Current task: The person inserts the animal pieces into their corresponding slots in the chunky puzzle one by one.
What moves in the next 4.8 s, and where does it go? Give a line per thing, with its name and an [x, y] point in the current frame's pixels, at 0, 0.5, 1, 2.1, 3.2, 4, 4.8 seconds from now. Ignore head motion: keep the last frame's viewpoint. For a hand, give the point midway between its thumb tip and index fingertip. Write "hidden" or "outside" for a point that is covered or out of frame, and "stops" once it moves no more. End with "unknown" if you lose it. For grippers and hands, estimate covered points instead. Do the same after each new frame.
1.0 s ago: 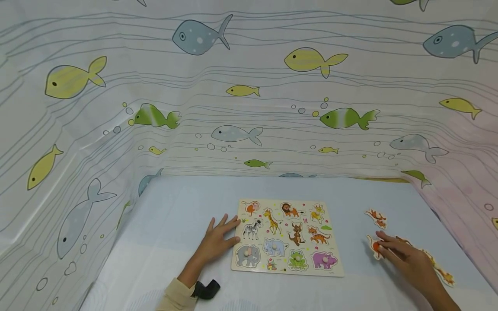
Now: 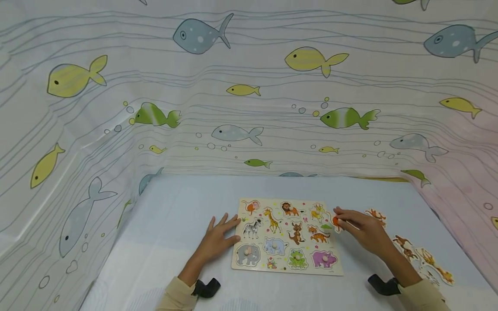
orange monkey puzzle piece: [336, 221] [312, 212] [291, 206] [259, 203] [251, 206] stops
right hand: [335, 224] [310, 211] [289, 206] [255, 202] [246, 205] stops

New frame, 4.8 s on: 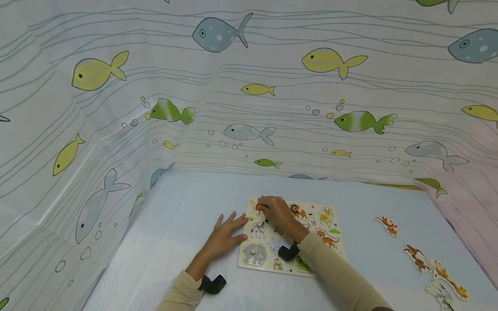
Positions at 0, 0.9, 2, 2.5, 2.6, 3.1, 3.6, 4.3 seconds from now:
right hand: [253, 205] [253, 203] [299, 203] [345, 206] [355, 208] [385, 214] [385, 218] [384, 222]

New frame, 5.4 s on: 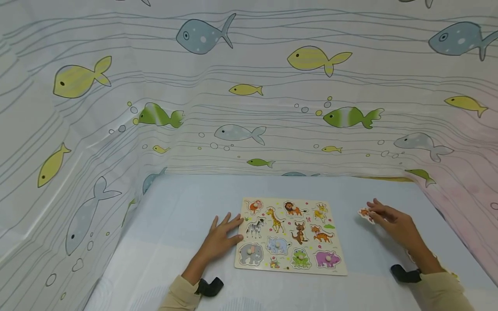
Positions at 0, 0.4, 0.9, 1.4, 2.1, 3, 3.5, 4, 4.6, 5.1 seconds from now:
orange tiger puzzle piece: [368, 214] [355, 217] [339, 224] [327, 229] [321, 230] stops
right hand: [366, 214] [354, 220] [337, 229] [324, 232] [317, 234] [313, 234] [314, 237] [313, 236] [321, 225] [349, 226]

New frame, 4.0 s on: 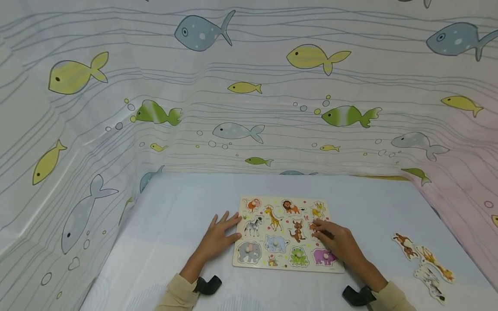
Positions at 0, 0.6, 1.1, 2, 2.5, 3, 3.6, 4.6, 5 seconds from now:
yellow giraffe puzzle piece: [437, 263] [437, 263] [437, 263] [437, 263] [437, 263] [432, 259] [432, 259] [421, 256] [402, 251]
right hand: [311, 235] [319, 223] [346, 224] [432, 241] [440, 253] [432, 256] [433, 258] [416, 251] [399, 247]

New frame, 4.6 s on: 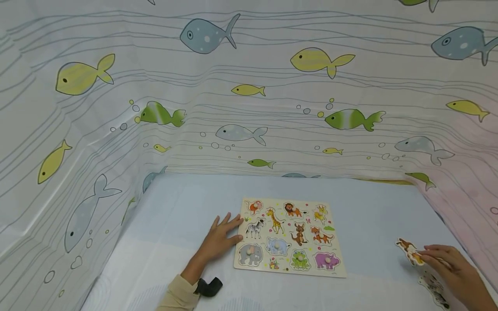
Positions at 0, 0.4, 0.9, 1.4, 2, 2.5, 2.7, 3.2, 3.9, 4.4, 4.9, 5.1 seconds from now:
yellow giraffe puzzle piece: [425, 261] [405, 256] [386, 250] [380, 238] [347, 233] [320, 222] [311, 220] [294, 218] [279, 215] [276, 217] stops
right hand: [420, 256] [403, 252] [386, 248] [376, 240] [343, 233] [315, 222] [306, 220] [289, 218] [274, 214] [271, 215] [267, 209] [267, 210]

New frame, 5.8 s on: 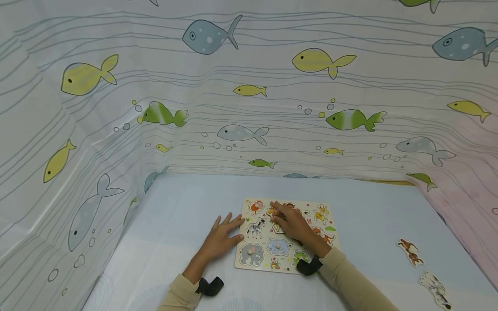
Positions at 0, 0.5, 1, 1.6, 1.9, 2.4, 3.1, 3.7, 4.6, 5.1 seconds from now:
right hand: [267, 212] [267, 213] [266, 217] [281, 209] [297, 214] [332, 220] [389, 230] [414, 239] [404, 247] [404, 249]

